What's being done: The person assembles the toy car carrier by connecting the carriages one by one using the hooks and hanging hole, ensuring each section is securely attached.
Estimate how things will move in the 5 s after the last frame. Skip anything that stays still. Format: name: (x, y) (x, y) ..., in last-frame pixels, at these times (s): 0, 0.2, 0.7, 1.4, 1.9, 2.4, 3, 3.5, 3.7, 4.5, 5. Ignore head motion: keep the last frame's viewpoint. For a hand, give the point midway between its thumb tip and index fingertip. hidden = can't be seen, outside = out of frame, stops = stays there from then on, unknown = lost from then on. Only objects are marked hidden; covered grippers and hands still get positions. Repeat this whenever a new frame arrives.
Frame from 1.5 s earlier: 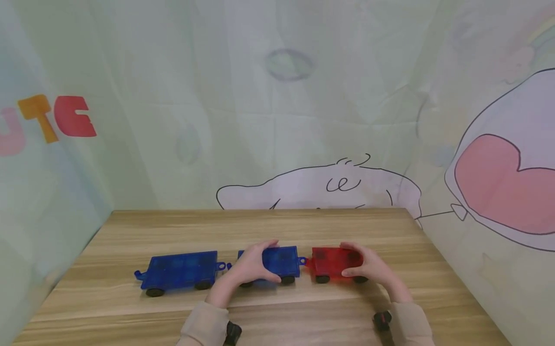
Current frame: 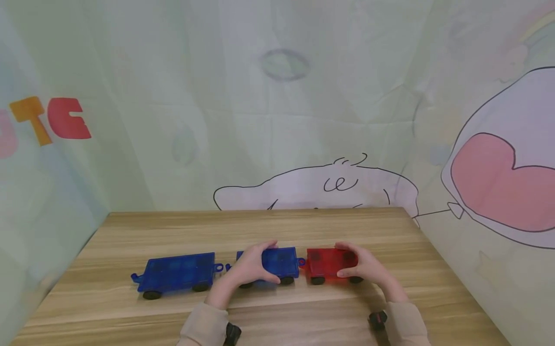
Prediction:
right hand: (324, 257) (324, 257) (324, 256) (325, 255) (321, 251) (300, 244) (264, 253) (257, 258) stops

